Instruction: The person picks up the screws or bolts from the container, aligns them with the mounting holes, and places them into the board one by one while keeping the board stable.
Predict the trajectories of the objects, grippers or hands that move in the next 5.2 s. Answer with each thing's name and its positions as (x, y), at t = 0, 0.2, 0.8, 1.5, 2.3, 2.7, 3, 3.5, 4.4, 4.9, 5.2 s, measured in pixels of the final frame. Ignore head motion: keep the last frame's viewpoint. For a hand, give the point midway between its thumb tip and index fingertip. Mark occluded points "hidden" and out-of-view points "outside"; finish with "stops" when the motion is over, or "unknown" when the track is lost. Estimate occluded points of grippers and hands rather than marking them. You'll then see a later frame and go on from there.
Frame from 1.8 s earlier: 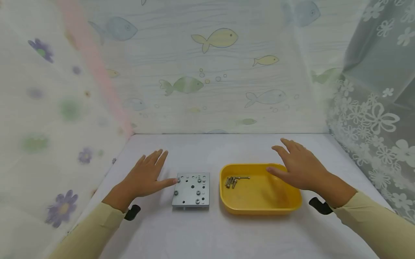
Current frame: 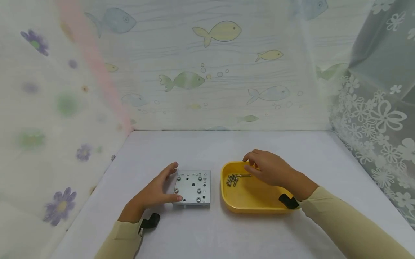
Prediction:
thick silver socket-head bolt: hidden hidden hidden hidden hidden hidden hidden (231, 176) (219, 170) (208, 173) (202, 175)
right hand: (243, 166) (240, 169) (234, 175) (230, 182) (227, 189) (228, 189) (228, 187) (230, 178) (219, 168) (208, 172) (201, 173)

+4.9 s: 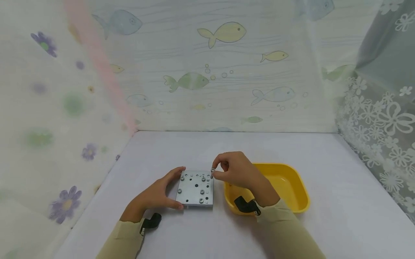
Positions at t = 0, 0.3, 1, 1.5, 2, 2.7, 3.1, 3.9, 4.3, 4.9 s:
thick silver socket-head bolt: (212, 174) (206, 176) (198, 180) (197, 180) (197, 183) stops
right hand: (211, 173) (205, 174) (197, 178) (196, 179) (195, 182) (195, 185) (195, 185) (195, 185) (195, 182) (204, 176)

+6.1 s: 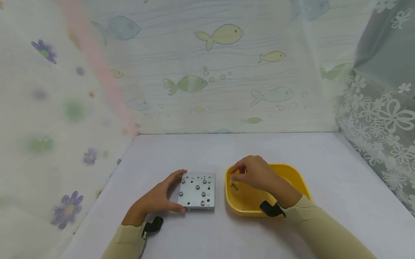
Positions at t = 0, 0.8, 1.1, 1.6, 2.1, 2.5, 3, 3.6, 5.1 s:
long thin silver screw: (251, 178) (251, 178) (251, 178) (251, 178) (251, 178) (250, 178) (252, 180) (254, 182) (240, 159)
right hand: (228, 177) (243, 176) (247, 174) (248, 175) (252, 178) (252, 181) (254, 182) (255, 180) (242, 156)

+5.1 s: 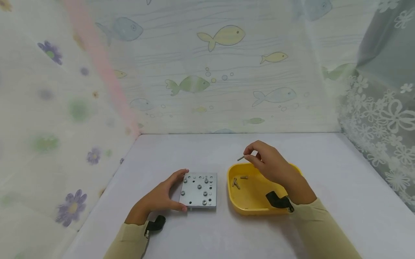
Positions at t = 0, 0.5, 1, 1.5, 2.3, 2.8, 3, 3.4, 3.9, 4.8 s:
long thin silver screw: (241, 158) (225, 157) (207, 172) (199, 182) (195, 190) (193, 197) (191, 199) (190, 201) hidden hidden
right hand: (243, 156) (227, 154) (208, 168) (198, 179) (194, 188) (190, 194) (188, 196) (187, 198) (187, 201) (189, 203)

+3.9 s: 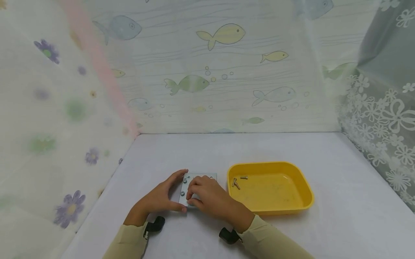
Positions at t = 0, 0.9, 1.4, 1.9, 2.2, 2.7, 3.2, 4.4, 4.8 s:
right hand: (187, 202) (189, 204) (189, 203) (190, 201) (190, 201) (192, 195) (214, 187) (239, 174) (244, 178)

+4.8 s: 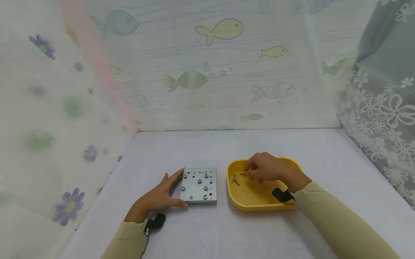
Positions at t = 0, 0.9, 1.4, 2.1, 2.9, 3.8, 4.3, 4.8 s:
short thin silver screw: (243, 173) (243, 175) (243, 176) (243, 177) (242, 174) (238, 167) (232, 170) (222, 174)
right hand: (244, 175) (242, 178) (243, 179) (243, 178) (243, 175) (239, 167) (233, 170) (225, 173)

